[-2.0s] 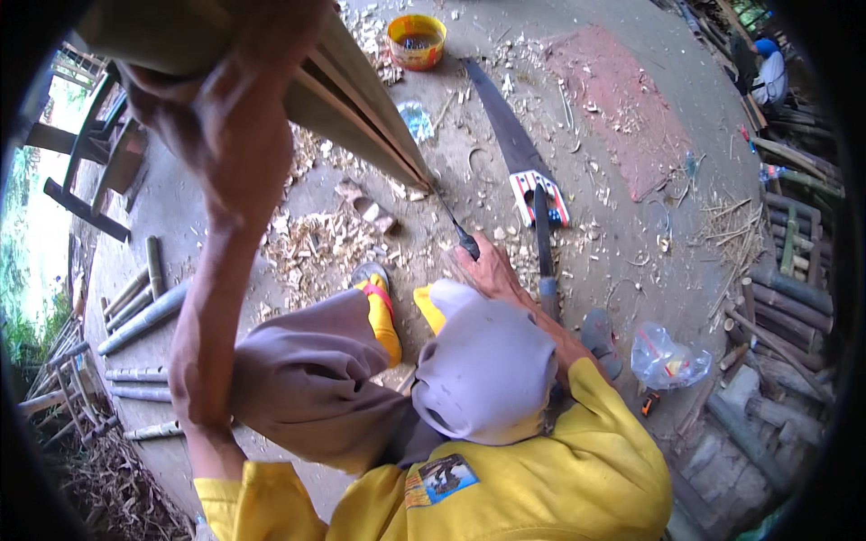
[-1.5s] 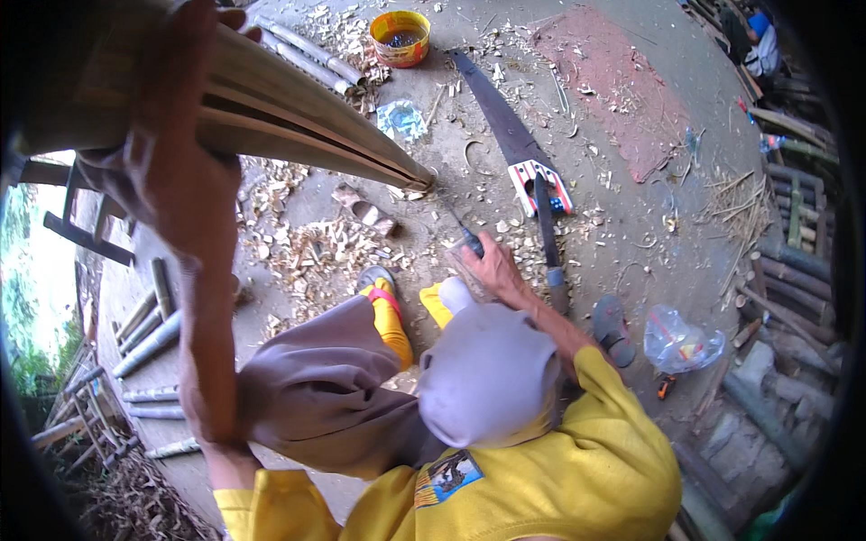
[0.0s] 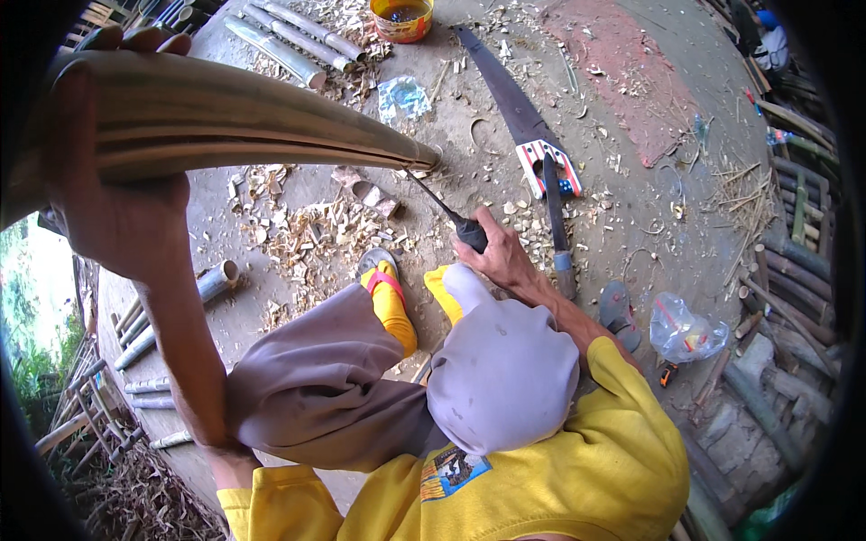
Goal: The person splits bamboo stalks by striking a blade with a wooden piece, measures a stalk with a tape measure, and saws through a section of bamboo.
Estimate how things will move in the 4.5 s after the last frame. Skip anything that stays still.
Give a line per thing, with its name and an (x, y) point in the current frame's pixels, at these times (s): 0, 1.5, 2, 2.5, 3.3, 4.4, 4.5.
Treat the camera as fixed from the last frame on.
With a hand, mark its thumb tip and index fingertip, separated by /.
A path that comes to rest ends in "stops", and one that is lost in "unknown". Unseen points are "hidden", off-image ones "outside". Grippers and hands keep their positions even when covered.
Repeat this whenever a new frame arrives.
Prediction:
slotted bamboo tube: (223, 115) (211, 114) (208, 115) (242, 95) (217, 108) (231, 114) (236, 112)
black-handled chisel: (460, 223) (463, 223) (450, 198) (457, 207) (446, 211) (468, 225) (475, 227)
left hand: (74, 107)/(106, 47) (73, 128)/(91, 66) (53, 142)/(74, 75) (94, 104)/(114, 40) (61, 132)/(86, 64) (102, 97)/(110, 46) (100, 104)/(108, 52)
right hand: (458, 244)/(474, 224) (459, 248)/(466, 227) (443, 209)/(452, 198) (456, 224)/(463, 209) (445, 223)/(455, 212) (472, 234)/(481, 232) (475, 237)/(484, 236)

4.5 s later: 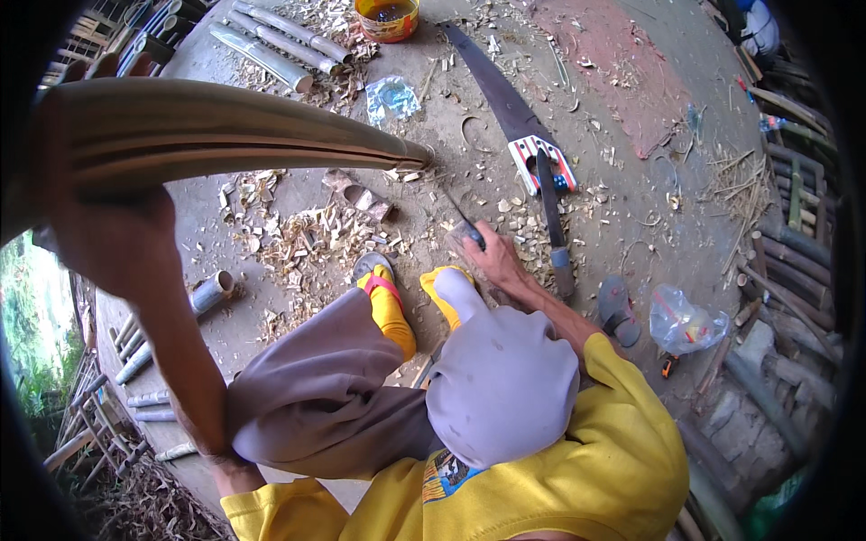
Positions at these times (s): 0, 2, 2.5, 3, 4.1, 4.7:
slotted bamboo tube: (210, 128) hidden hidden (148, 206) (177, 171) (155, 186)
black-handled chisel: (468, 226) (453, 174) (439, 201) (477, 223) (447, 223) (459, 206)
right hand: (469, 237)/(477, 235) (436, 205)/(446, 185) (427, 235)/(427, 211) (463, 251)/(472, 227) (449, 242)/(448, 216) (460, 224)/(467, 211)

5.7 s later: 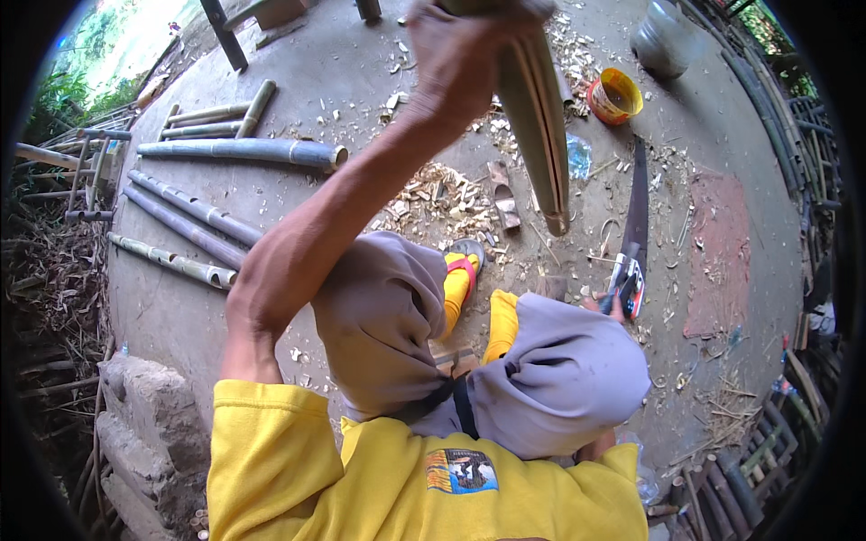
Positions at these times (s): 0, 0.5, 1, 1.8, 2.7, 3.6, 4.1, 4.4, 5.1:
slotted bamboo tube: (528, 88) (556, 157) (482, 222) (455, 185) (484, 170) (534, 102) (554, 92) (552, 98) (541, 96)
black-handled chisel: (694, 299) (754, 319) (760, 386) (779, 356) (722, 339) (576, 286) (571, 276) (571, 277) (576, 262)
left hand: outside (375, 47)/(391, 48) (427, 151)/(474, 156) (420, 135)/(456, 128) (435, 120)/(449, 124) (573, 133)/(556, 98) (598, 138)/(585, 110) (595, 141)/(583, 112) (579, 122)/(565, 95)
right hand: (589, 297)/(599, 294) (746, 306)/(750, 294) (663, 328)/(677, 288) (569, 273)/(632, 238) (691, 341)/(709, 303) (550, 306)/(556, 290) (546, 301)/(554, 284) (546, 296)/(553, 280) (558, 280)/(561, 267)

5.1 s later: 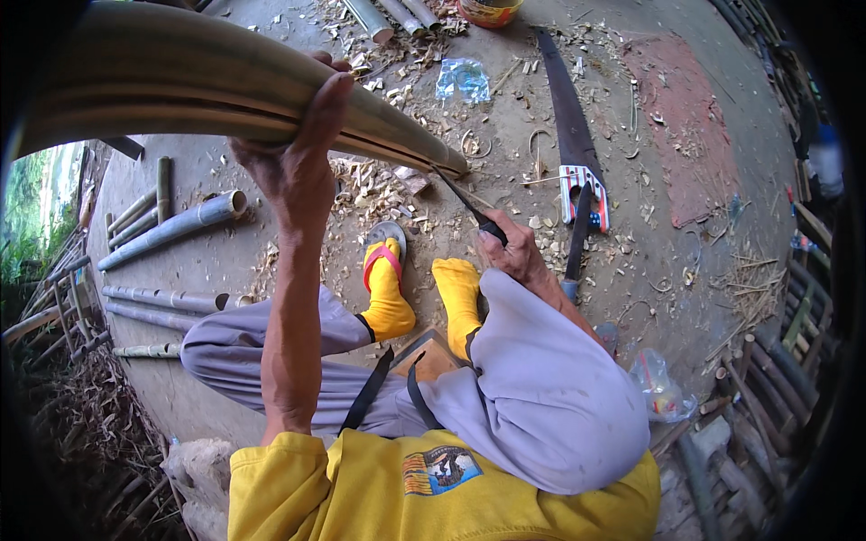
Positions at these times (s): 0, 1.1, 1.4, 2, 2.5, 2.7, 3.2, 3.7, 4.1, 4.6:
slotted bamboo tube: (271, 92) (283, 97) (298, 89) (291, 115) (314, 102) (290, 94) (269, 109) (275, 144) (281, 142) (270, 144)
black-handled chisel: (480, 219) (483, 201) (494, 207) (590, 253) (593, 380) (590, 364) (598, 360) stops
handsaw with stars-and-stripes handle: (572, 128) (572, 128) (572, 128) (572, 128) (572, 128) (572, 128) (572, 128) (572, 128) (570, 134) (644, 202)
large knife with blue-banded handle: (578, 246) (578, 246) (578, 246) (578, 246) (578, 246) (578, 246) (578, 247) (668, 231) stops
left hand: (340, 83)/(309, 61) (361, 87)/(324, 53) (404, 92)/(362, 56) (289, 88)/(299, 63) (256, 59)/(272, 40) (272, 81)/(277, 52) (261, 93)/(272, 74) (223, 132)/(239, 102) (213, 125)/(227, 97) (210, 134)/(221, 108)
right hand: (484, 235)/(485, 217) (473, 227)/(477, 222) (486, 224)/(491, 222) (540, 269)/(548, 266) (569, 362)/(571, 371) (561, 343)/(569, 353) (547, 290)/(572, 285) (638, 239)/(650, 250) (563, 211)/(574, 204) (600, 245)/(610, 240)

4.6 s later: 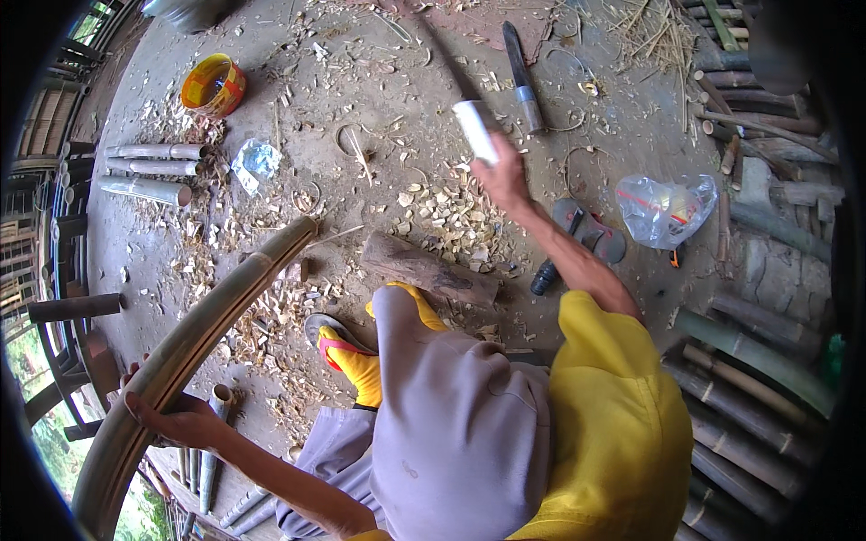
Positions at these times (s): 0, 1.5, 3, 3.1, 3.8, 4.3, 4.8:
slotted bamboo tube: (183, 352) (191, 147) (130, 265) (130, 265) hidden hidden hidden
handsaw with stars-and-stripes handle: (456, 84) (556, 113) hidden hidden hidden hidden hidden
left hand: (128, 400)/(124, 375) (260, 393)/(247, 379) (392, 438)/(382, 454) (409, 437)/(400, 454) (449, 476)/(453, 489) (477, 478)/(484, 489) (428, 502)/(423, 504)
right hand: (469, 156)/(474, 142) (248, 163)/(263, 135) (170, 199)/(161, 194) (163, 254)/(153, 252) (231, 467)/(230, 470) (298, 529)/(302, 534) outside

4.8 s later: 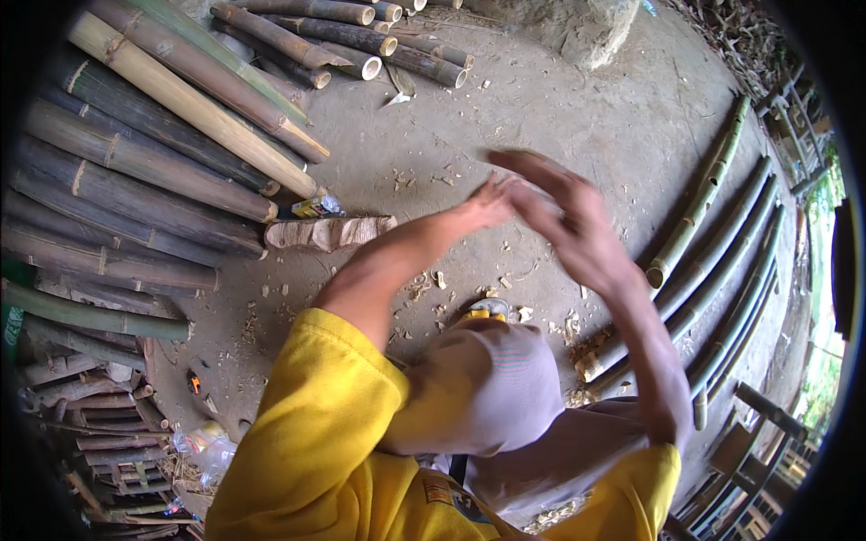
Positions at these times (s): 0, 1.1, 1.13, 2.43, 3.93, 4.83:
thick greenish bamboo section: hidden hidden hidden outside (353, 25) (404, 52)
left hand: (503, 208)/(513, 198) (403, 167)/(382, 142) (404, 168)/(383, 142) (405, 176)/(385, 148) stops
right hand: (510, 191)/(495, 160) (440, 66)/(440, 63) (436, 58)/(435, 56) outside/(411, 3) (357, 48)/(378, 27) (425, 84)/(436, 48)

